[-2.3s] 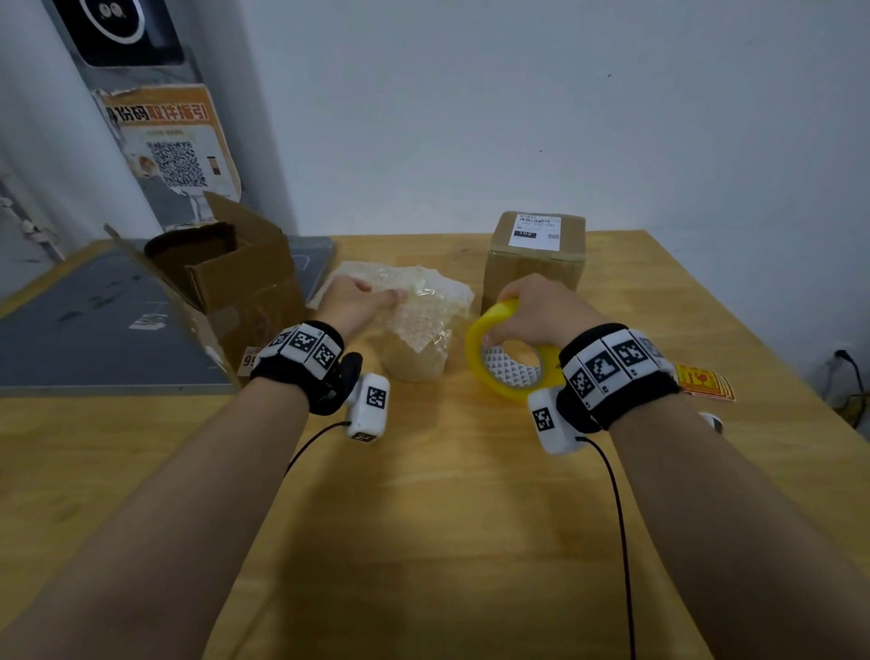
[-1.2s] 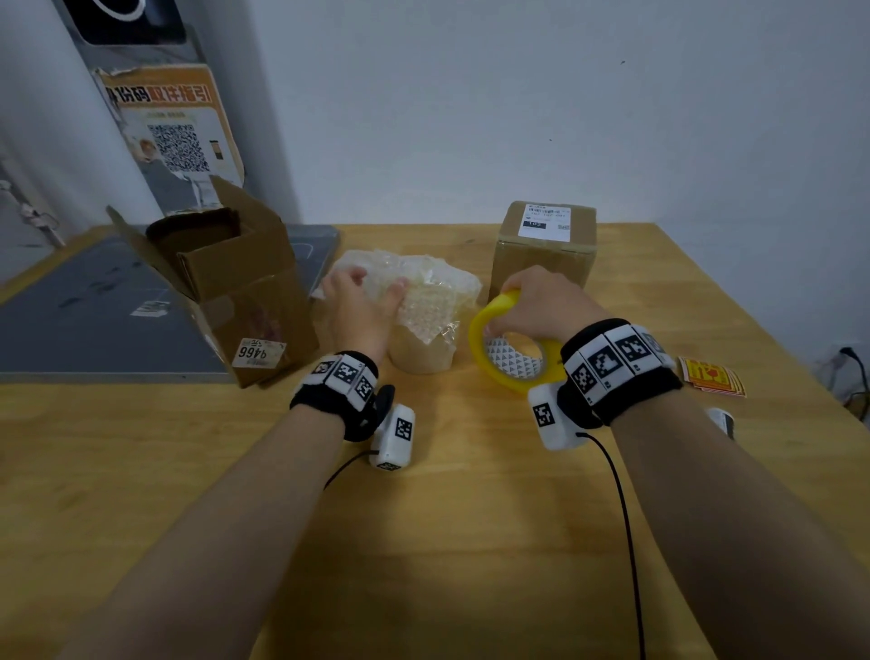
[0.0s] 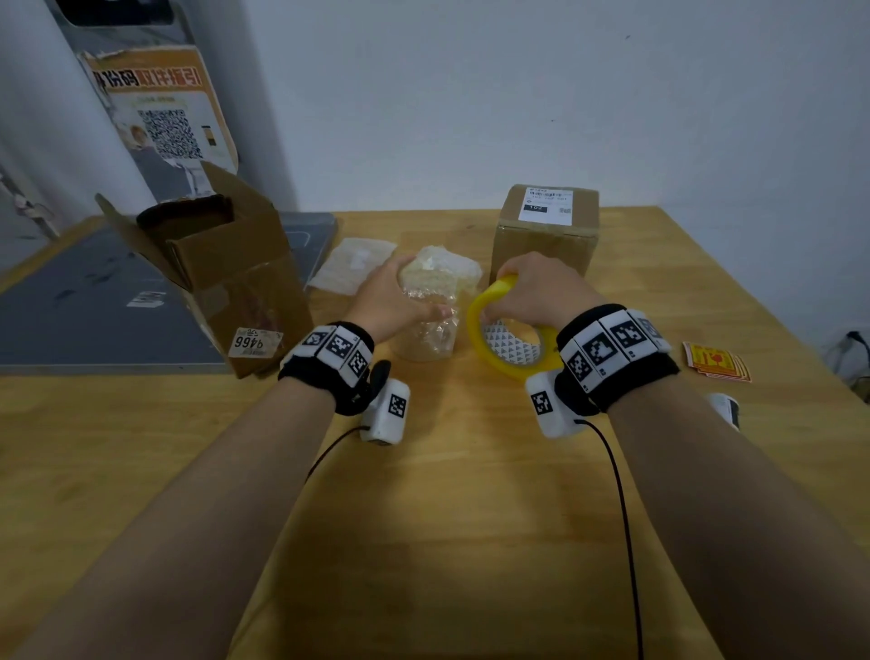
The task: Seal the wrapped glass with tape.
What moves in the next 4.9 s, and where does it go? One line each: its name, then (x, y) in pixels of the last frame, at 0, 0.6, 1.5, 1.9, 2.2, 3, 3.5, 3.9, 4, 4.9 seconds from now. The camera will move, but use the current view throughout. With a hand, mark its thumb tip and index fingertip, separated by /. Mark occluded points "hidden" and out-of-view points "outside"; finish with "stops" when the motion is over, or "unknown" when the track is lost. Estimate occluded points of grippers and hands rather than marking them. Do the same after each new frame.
bubble-wrapped glass: (435, 303) (433, 307) (418, 238) (410, 231) (411, 256) (401, 256) (371, 251) (404, 231) (410, 227) (417, 272)
yellow tape roll: (513, 331) (516, 331) (491, 320) (492, 320) (485, 340) (466, 307) (455, 334) (451, 351) (438, 354) (487, 307)
left hand: (452, 310)/(411, 254) (448, 328)/(419, 281) (406, 223)/(411, 227) (396, 203)/(407, 232) (391, 212)/(417, 263) (403, 212)/(401, 248) (374, 213)/(374, 253) (386, 189)/(399, 223) (398, 183)/(408, 216) (414, 247)/(414, 263)
right hand: (480, 317)/(500, 272) (483, 318)/(502, 275) (456, 306)/(475, 257) (460, 308)/(480, 244) (448, 318)/(465, 240) (452, 312)/(451, 235) (434, 321)/(445, 345) (442, 331)/(422, 336) (456, 330)/(411, 334) (508, 271)/(499, 264)

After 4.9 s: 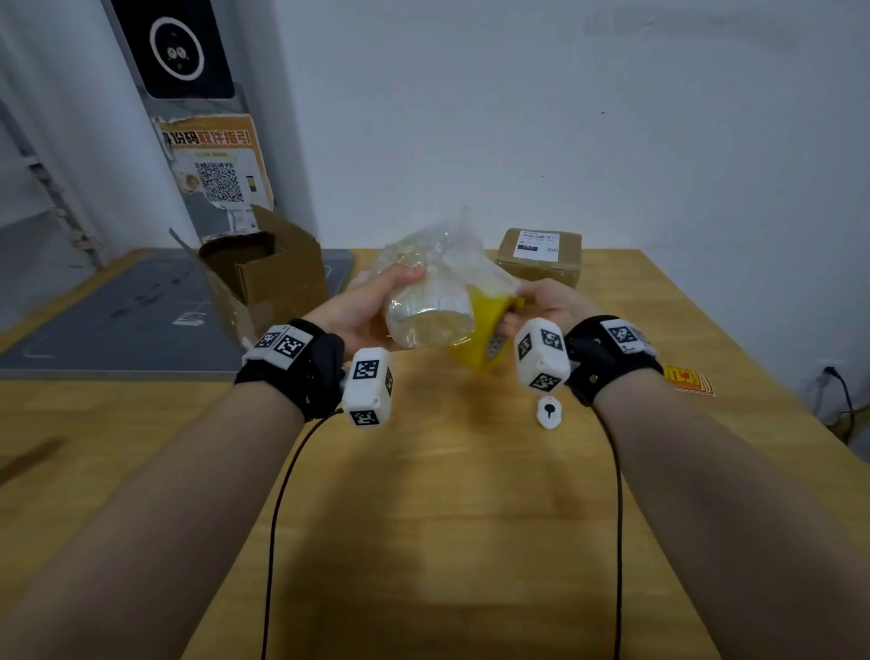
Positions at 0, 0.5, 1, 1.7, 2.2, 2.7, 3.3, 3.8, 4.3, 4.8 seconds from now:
bubble-wrapped glass: (431, 293) (436, 330) (434, 344) (431, 323) (380, 289) (401, 293) (428, 290) (410, 349) (405, 352) (418, 338)
yellow tape roll: (487, 327) (522, 285) (523, 243) (458, 233) (445, 330) (461, 361) (474, 370) (479, 386) (470, 387) (454, 408)
left hand: (430, 272)/(428, 287) (441, 334)/(438, 335) (446, 346)/(435, 346) (443, 311)/(426, 318) (406, 275)/(389, 287) (406, 273)/(395, 297) (406, 270)/(401, 299) (401, 349)/(409, 377) (396, 319)/(385, 303) (418, 325)/(417, 309)
right hand: (504, 296)/(497, 292) (544, 247)/(532, 263) (550, 211)/(537, 233) (478, 185)/(474, 179) (438, 268)/(417, 260) (447, 316)/(423, 312) (464, 329)/(447, 332) (450, 333)/(448, 335) (454, 338)/(449, 332) (433, 352)/(433, 366)

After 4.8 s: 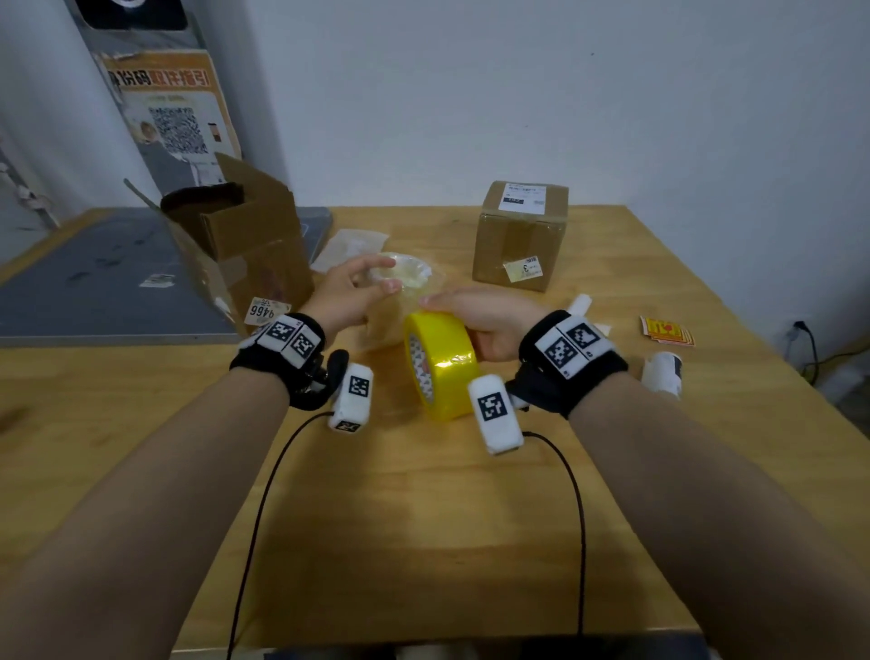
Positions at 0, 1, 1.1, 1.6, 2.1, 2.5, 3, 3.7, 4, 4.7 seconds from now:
bubble-wrapped glass: (401, 293) (440, 295) (437, 291) (422, 282) (422, 300) (451, 319) (444, 320) stops
yellow tape roll: (440, 363) (400, 342) (393, 338) (383, 339) (355, 347) (371, 377) (358, 377) (354, 403) stops
small white cutter: (535, 366) (535, 366) (535, 366) (535, 366) (535, 366) (535, 366) (525, 377) (434, 363) (425, 361) (410, 361)
left hand: (401, 280)/(400, 264) (401, 291)/(410, 296) (399, 287)/(401, 298) (420, 303)/(411, 300) (399, 332)/(387, 301) (409, 358)/(406, 342) (410, 364)/(411, 345) (393, 369)/(396, 367) stops
right hand: (417, 307)/(418, 321) (405, 285)/(399, 276) (417, 290)/(409, 273) (428, 344)/(418, 294) (434, 339)/(417, 300) (472, 349)/(441, 309) (547, 383)/(531, 360) (439, 373)/(427, 369) (423, 369)/(427, 386) (408, 361)/(434, 384)

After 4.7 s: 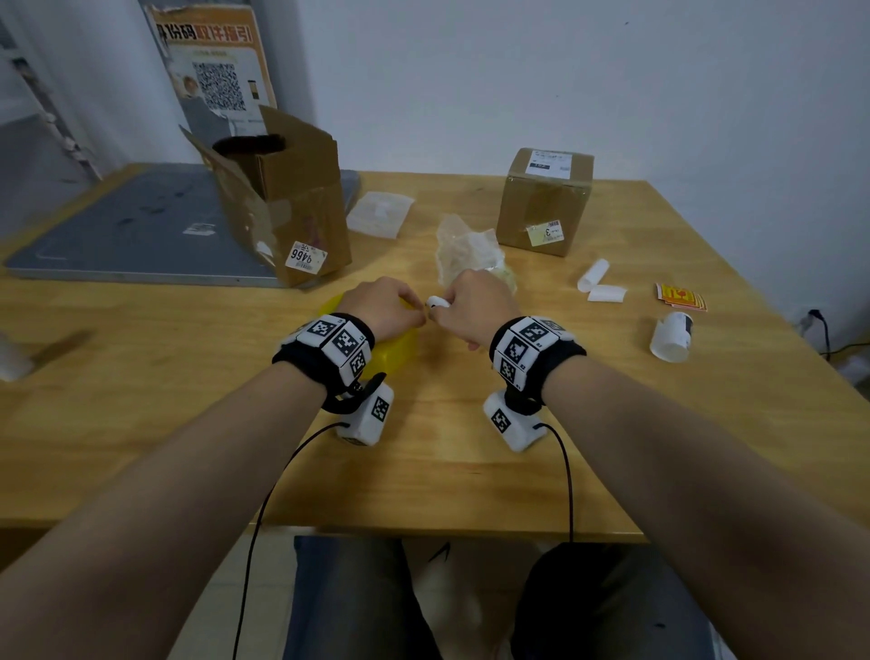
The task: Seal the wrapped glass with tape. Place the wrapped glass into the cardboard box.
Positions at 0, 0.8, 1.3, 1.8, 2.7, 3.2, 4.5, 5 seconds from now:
bubble-wrapped glass: (470, 259) (470, 259) (470, 259) (470, 259) (463, 274) (453, 265) (422, 128) hidden
yellow tape roll: (381, 340) (367, 323) (457, 344) (472, 355) (357, 304) stops
cardboard box with flaps: (281, 200) (281, 200) (281, 200) (281, 200) (281, 200) (281, 200) (433, 218) (426, 218)
small white cutter: (438, 305) (444, 323) (520, 349) stops
left hand: (427, 314)/(423, 308) (396, 276)/(397, 283) (456, 280)/(468, 276) (472, 273)/(466, 275) (391, 290)/(365, 268) (388, 214)/(383, 203) (378, 192)/(382, 182) (386, 200)/(394, 199)
right hand: (437, 304)/(459, 326) (457, 331)/(467, 339) (505, 258)/(510, 298) (485, 287)/(486, 289) (495, 279)/(476, 242) (465, 269)/(462, 237) (464, 146)/(459, 121) (442, 201)/(447, 217)

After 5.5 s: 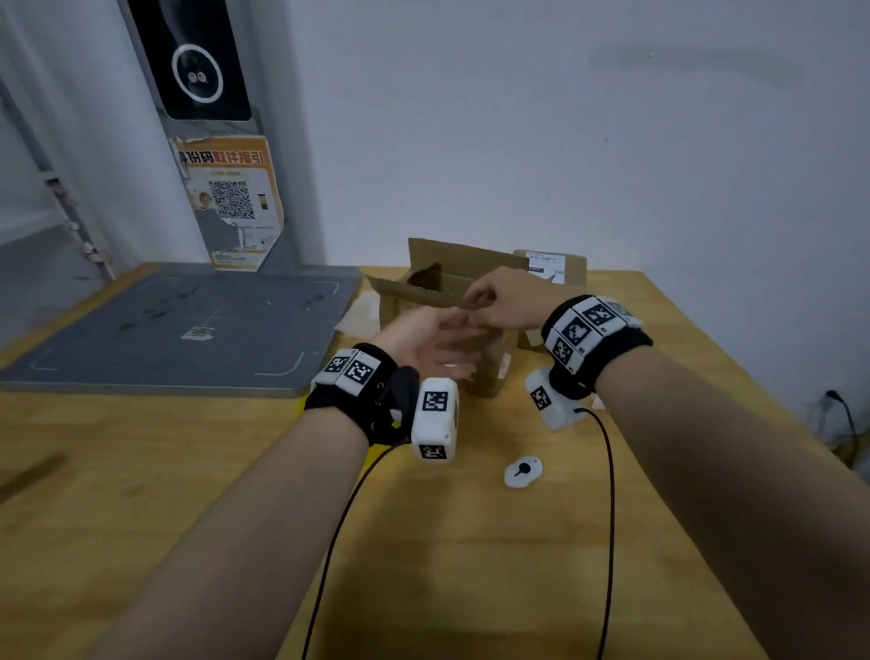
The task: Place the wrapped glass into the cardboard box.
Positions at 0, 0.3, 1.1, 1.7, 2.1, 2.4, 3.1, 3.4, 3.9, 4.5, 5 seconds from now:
cardboard box with flaps: (453, 317) (461, 322) (457, 310) (457, 310) (457, 310) (457, 310) (463, 316) (460, 321) (461, 322) (472, 324) (427, 279)
small bubble wrap sheet: (360, 314) (360, 314) (360, 314) (337, 291) (404, 190) (485, 191) (457, 290) (432, 309) hidden hidden hidden
left hand: (463, 314)/(479, 324) (408, 312)/(415, 313) (383, 328)/(370, 322) (344, 303)/(334, 305) (378, 206)/(371, 178) (431, 206)/(423, 195) (421, 305)/(437, 281) (432, 319)/(416, 273) (420, 272)/(419, 259) (439, 311)/(434, 301) (368, 250)/(368, 264)
right hand: (464, 314)/(462, 303) (510, 270)/(492, 255) (405, 342)/(392, 335) (408, 331)/(394, 332) (429, 220)/(450, 182) (507, 210)/(517, 206) (495, 283)/(492, 286) (437, 301)/(454, 314) (443, 246)/(441, 267) (535, 265)/(505, 300) (483, 269)/(495, 290)

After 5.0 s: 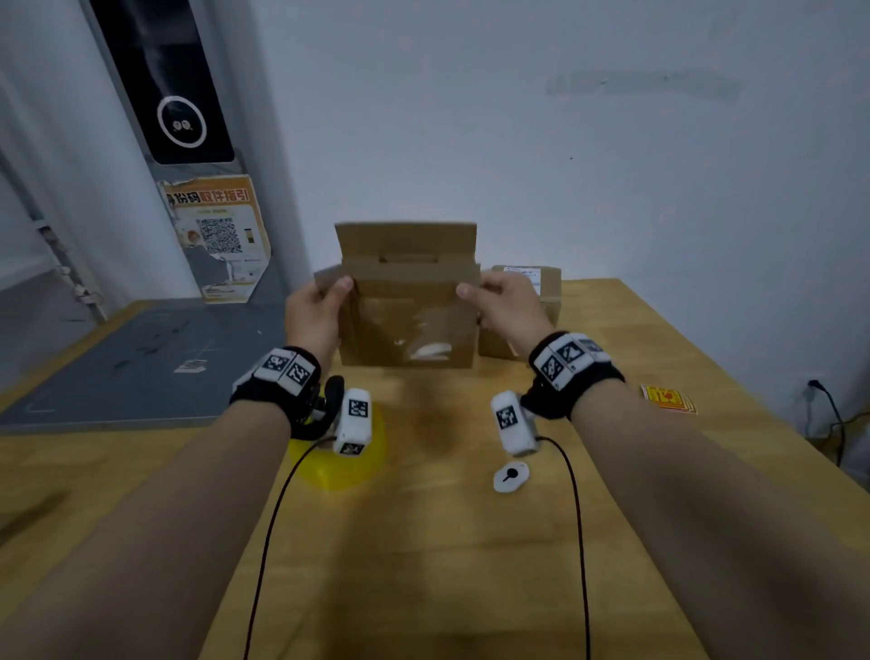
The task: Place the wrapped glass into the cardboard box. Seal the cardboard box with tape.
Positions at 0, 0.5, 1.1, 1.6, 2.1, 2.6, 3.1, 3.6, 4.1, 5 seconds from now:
yellow tape roll: (340, 452) (340, 452) (340, 452) (340, 452) (340, 452) (340, 452) (340, 452) (337, 428) (412, 287) (465, 269)
cardboard box with flaps: (406, 299) (358, 254) (452, 341) (470, 364) (474, 363) (473, 376) (462, 378) (464, 377) (466, 373) (474, 370)
left hand: (350, 275)/(351, 288) (286, 234)/(293, 233) (399, 313)/(406, 322) (417, 331)/(408, 336) (427, 340)/(414, 280) (432, 346)/(447, 341) (375, 375)/(387, 356) (352, 396)/(345, 400) (414, 266)/(407, 265) (413, 297)/(418, 308)
right hand: (458, 286)/(472, 305) (470, 261)/(450, 242) (505, 322)/(521, 352) (530, 327)/(540, 350) (525, 334)/(540, 324) (528, 331)/(521, 329) (487, 346)/(479, 333) (486, 348)/(478, 335) (491, 351)/(482, 340) (475, 291)/(481, 255)

